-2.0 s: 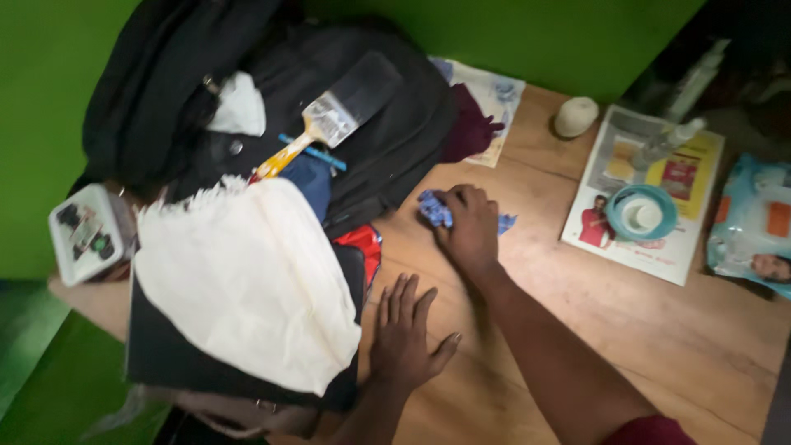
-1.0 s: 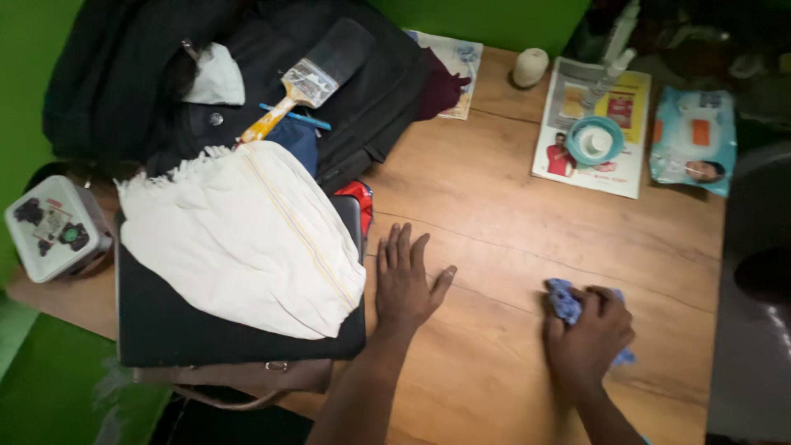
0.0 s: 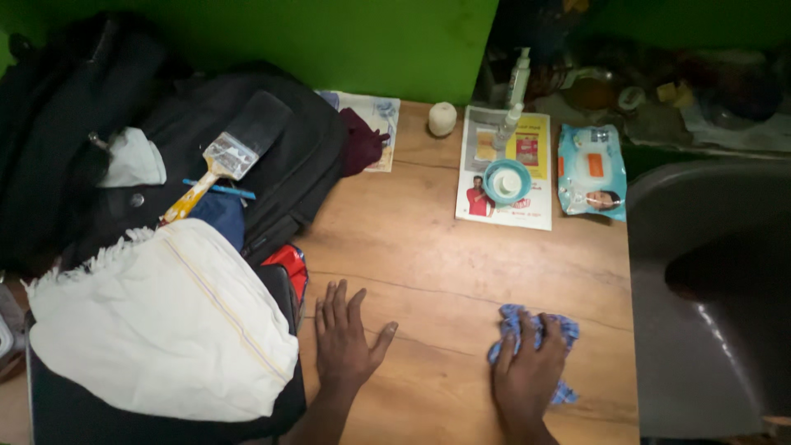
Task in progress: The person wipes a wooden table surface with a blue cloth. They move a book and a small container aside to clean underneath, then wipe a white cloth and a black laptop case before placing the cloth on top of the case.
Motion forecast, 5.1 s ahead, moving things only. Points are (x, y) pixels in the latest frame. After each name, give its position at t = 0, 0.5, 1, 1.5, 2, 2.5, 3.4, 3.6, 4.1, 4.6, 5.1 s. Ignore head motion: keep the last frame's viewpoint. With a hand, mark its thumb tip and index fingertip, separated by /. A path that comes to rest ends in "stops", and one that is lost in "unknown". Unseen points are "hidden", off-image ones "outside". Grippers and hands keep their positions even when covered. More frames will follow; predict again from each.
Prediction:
blue checked cloth: (534, 344) (500, 336) (493, 328) (438, 246) (419, 324) (448, 400) (487, 431) (465, 418) outside outside outside
white fringed towel: (167, 321) (167, 321) (167, 321) (167, 321) (167, 321) (167, 321) (167, 321) (167, 321) (202, 341) (246, 336) (321, 382)
left hand: (394, 325)/(360, 290) (392, 323)/(359, 287) (394, 318)/(360, 284) (398, 313)/(366, 283) (391, 335)/(367, 292) (410, 374)/(396, 332) (425, 388)/(428, 358) (395, 388)/(369, 347) (223, 372)/(131, 412) (243, 358)/(244, 321) (238, 431)/(261, 308)
right hand: (508, 334)/(524, 310) (465, 355)/(471, 325) (469, 345)/(477, 325) (425, 245)/(440, 228) (426, 338)/(416, 308) (454, 378)/(455, 355) (503, 371)/(512, 354) (475, 367)/(500, 345) (402, 382)/(412, 365) (331, 438)/(352, 348) (347, 425)/(359, 339)

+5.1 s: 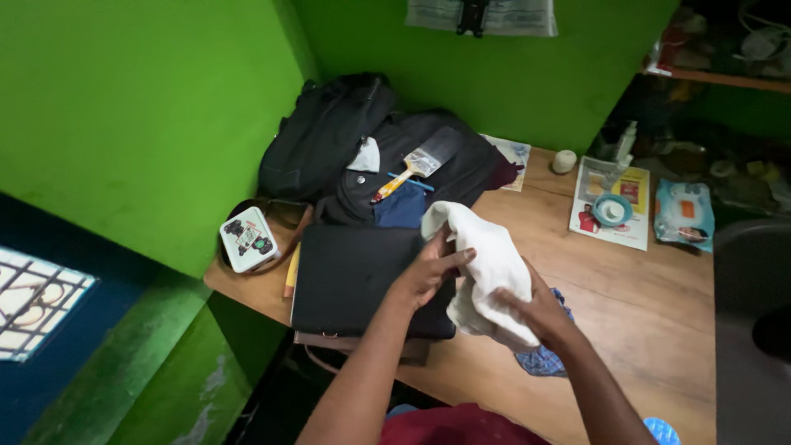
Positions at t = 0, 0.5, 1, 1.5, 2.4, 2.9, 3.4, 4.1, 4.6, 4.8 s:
white fringed towel: (484, 269) (472, 263) (503, 251) (510, 284) (367, 223) (388, 290) (384, 285) (423, 293) (409, 261) (397, 264)
left hand: (469, 256)/(462, 221) (454, 197)/(442, 184) (445, 207)/(442, 182) (464, 267)/(455, 211) (309, 258)/(314, 260) (316, 291)/(320, 299) (339, 309)/(293, 312) (375, 302)/(362, 285) (346, 273)/(336, 264) (346, 277)/(311, 253)
right hand: (499, 293)/(503, 258) (500, 343)/(508, 261) (560, 255)/(553, 241) (541, 253)/(532, 238) (451, 246)/(436, 237) (450, 273)/(449, 265) (436, 283)/(472, 265) (482, 294)/(499, 288) (480, 261)/(486, 244) (466, 266)/(489, 242)

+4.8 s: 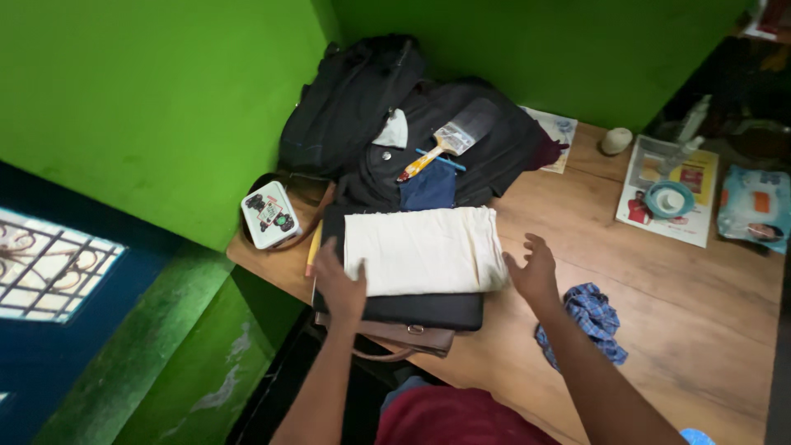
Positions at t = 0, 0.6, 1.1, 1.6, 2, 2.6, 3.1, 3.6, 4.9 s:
white fringed towel: (424, 251) (425, 262) (399, 304) (402, 250) (400, 244) (365, 263) (451, 277) (374, 233) (378, 238)
left hand: (369, 262)/(334, 236) (383, 304)/(395, 277) (339, 283)/(334, 270) (369, 274)/(351, 230) (369, 264)/(360, 207) (338, 281)/(327, 237) (436, 294)/(432, 249) (361, 258)/(354, 230) (367, 262)/(356, 228)
right hand: (499, 255)/(526, 229) (475, 305)/(462, 279) (444, 271)/(447, 251) (414, 275)/(442, 220) (424, 281)/(445, 219) (392, 292)/(392, 237) (490, 314)/(497, 275) (388, 256)/(383, 222) (386, 261)/(379, 232)

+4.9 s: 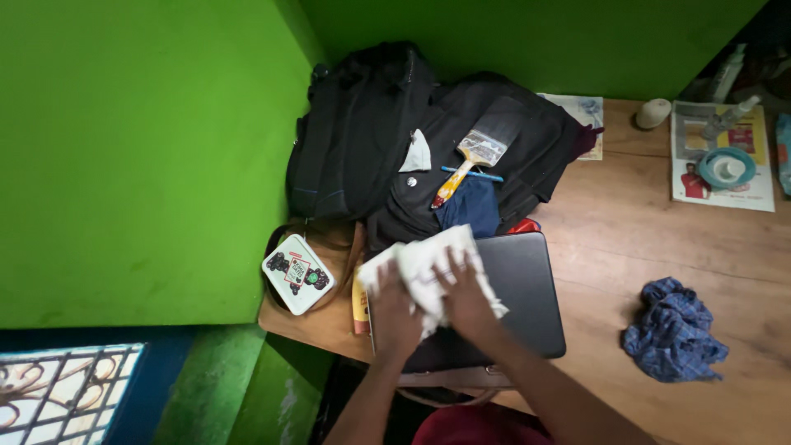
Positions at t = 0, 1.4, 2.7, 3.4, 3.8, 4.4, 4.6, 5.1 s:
white fringed towel: (428, 274) (405, 272) (428, 216) stops
black HP laptop: (467, 304) (467, 304) (467, 304) (472, 317) (491, 332) (449, 240) (430, 217) (441, 244)
left hand: (422, 303)/(401, 269) (408, 298)/(376, 258) (391, 297)/(382, 298) (396, 313)/(395, 304) (414, 335)/(405, 314) (377, 247)/(367, 237) (362, 228)/(349, 220) (370, 250)/(355, 240)
right hand: (444, 298)/(430, 269) (450, 301)/(429, 268) (544, 291)/(557, 294) (542, 306)/(563, 312) (565, 325)/(582, 330) (519, 232)/(539, 227) (493, 205)/(518, 197) (504, 240)/(526, 235)

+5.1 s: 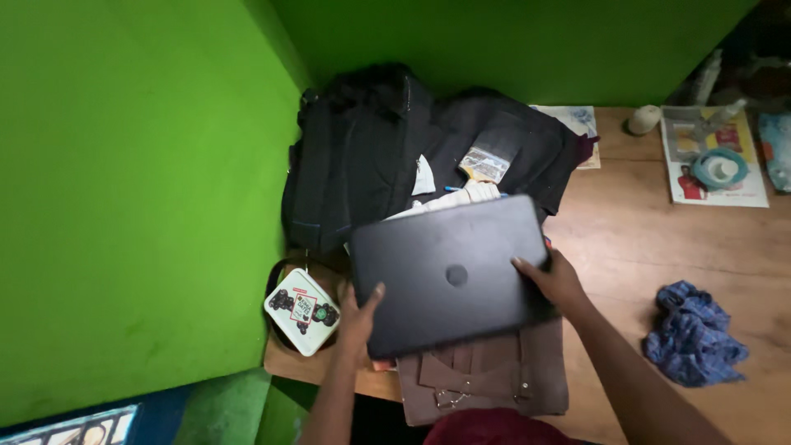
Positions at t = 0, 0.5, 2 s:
blue checked cloth: (695, 335) (695, 335) (660, 329)
white fringed towel: (447, 200) (447, 200) (436, 226)
black HP laptop: (455, 274) (477, 339) (489, 341)
left hand: (379, 285)/(361, 274) (406, 338)/(391, 327) (321, 179)/(309, 161)
right hand: (515, 262)/(534, 254) (539, 330)/(549, 325) (652, 320)/(666, 312)

